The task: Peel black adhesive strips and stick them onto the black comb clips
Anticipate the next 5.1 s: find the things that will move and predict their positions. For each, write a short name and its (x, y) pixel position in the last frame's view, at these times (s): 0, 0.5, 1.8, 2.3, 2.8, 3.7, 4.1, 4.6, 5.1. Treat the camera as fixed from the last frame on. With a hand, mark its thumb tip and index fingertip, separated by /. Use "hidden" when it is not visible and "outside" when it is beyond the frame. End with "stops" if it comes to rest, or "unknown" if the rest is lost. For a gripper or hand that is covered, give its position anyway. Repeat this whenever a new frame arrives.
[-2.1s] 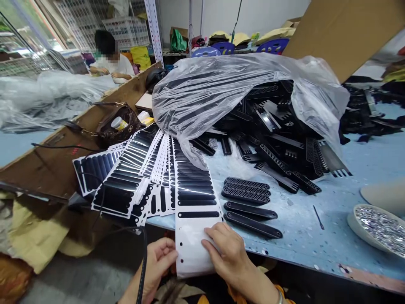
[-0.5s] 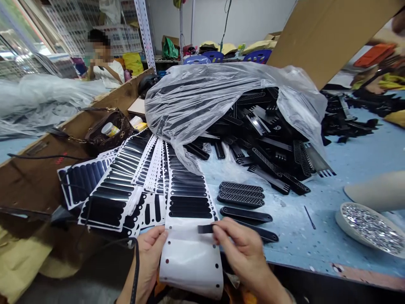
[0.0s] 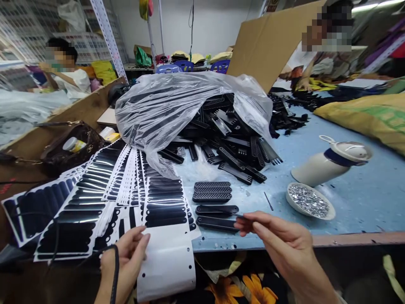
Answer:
white backing sheet with black strips: (166, 247) (170, 237) stops
black adhesive strip: (233, 219) (230, 223) (234, 204) (233, 190) (221, 196) stops
black comb clip: (211, 199) (211, 199) (211, 199) (216, 203) stops
left hand: (150, 233)/(146, 228) (207, 214)/(201, 217) (207, 207)/(211, 209) (199, 203)/(198, 205) (202, 205)/(204, 200) (201, 204)/(204, 200) (201, 203)/(204, 201) (199, 197)/(203, 203) (203, 198)/(202, 203)
right hand: (253, 224)/(246, 217) (254, 231)/(243, 223) (243, 214)/(240, 216) (242, 200)/(239, 202) (240, 201)/(232, 199) (235, 204)/(228, 205) (235, 205)/(230, 208) (236, 204)/(229, 202) (235, 205)/(229, 207)

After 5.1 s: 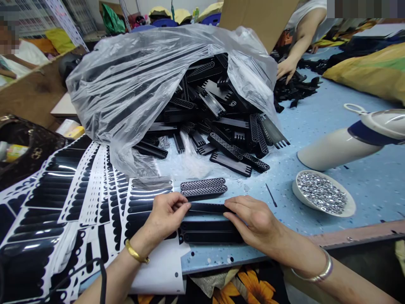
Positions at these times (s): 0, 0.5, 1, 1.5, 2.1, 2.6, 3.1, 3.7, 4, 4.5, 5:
right hand: (228, 210)/(221, 212) (228, 210)/(223, 214) (227, 210)/(223, 213) (229, 210)/(223, 208) (229, 209)/(225, 211) (227, 210)/(223, 211) (229, 214)/(222, 210) (229, 211)/(224, 210) (231, 208)/(225, 209) (236, 199)/(227, 200) (219, 206)/(225, 212)

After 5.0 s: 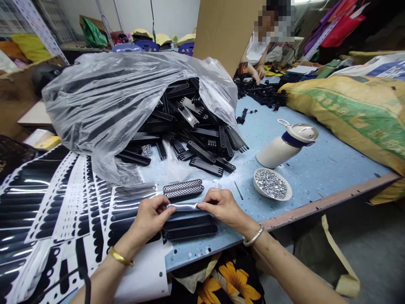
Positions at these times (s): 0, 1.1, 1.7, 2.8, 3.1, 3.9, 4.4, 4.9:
white backing sheet with black strips: (137, 253) (137, 253) (137, 253) (137, 253) (138, 277) (131, 266) (130, 275) (133, 247)
black adhesive strip: hidden hidden hidden (106, 266) (106, 266) (106, 280) (195, 209) (185, 220)
left hand: (174, 207)/(170, 210) (172, 205)/(169, 211) (169, 203)/(170, 211) (87, 290)/(89, 296) outside (106, 303)/outside (84, 284)/(80, 266) (174, 207)/(167, 213)
right hand: (197, 204)/(202, 208) (185, 203)/(194, 209) (219, 196)/(214, 199) (194, 230)/(188, 235) (138, 284)/(122, 286) (102, 293)/(117, 291) (214, 205)/(209, 197) (202, 215)/(197, 208)

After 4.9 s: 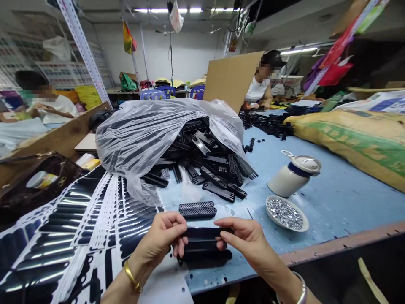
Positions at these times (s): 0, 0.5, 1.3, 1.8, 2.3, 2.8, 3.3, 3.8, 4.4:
black adhesive strip: (204, 232) (201, 213) (211, 204) (201, 214) (199, 212) stops
black comb clip: (198, 212) (198, 212) (198, 214) (198, 220) stops
left hand: (194, 223)/(186, 230) (188, 210)/(183, 219) (182, 218)/(181, 215) (183, 221)/(185, 216) stops
right hand: (217, 232)/(212, 228) (216, 222)/(208, 220) (224, 209)/(223, 208) (217, 217)/(216, 218) (213, 216)/(209, 215) stops

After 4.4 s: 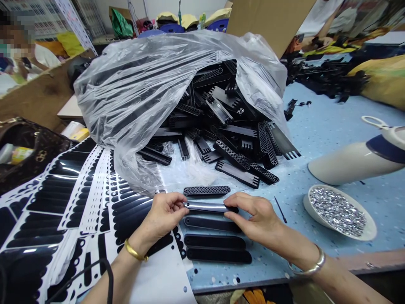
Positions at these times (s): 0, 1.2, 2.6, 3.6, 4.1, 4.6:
left hand: (189, 210)/(189, 204) (189, 204)/(189, 205) (193, 204)/(191, 203) stops

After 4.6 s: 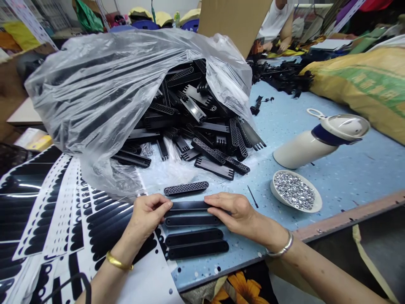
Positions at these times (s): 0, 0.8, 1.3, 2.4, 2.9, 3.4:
white backing sheet with black strips: (129, 264) (129, 264) (129, 264) hidden outside (120, 302)
black adhesive strip: (191, 205) (191, 204) (201, 205) (187, 207) stops
black comb clip: (191, 208) (190, 207) (201, 207) (188, 209) stops
left hand: (174, 201)/(171, 208) (173, 202)/(172, 205) (190, 232)/(208, 211) unknown
right hand: (209, 208)/(200, 203) (206, 197)/(210, 209) (208, 198)/(208, 208) (181, 269)/(179, 274) outside outside

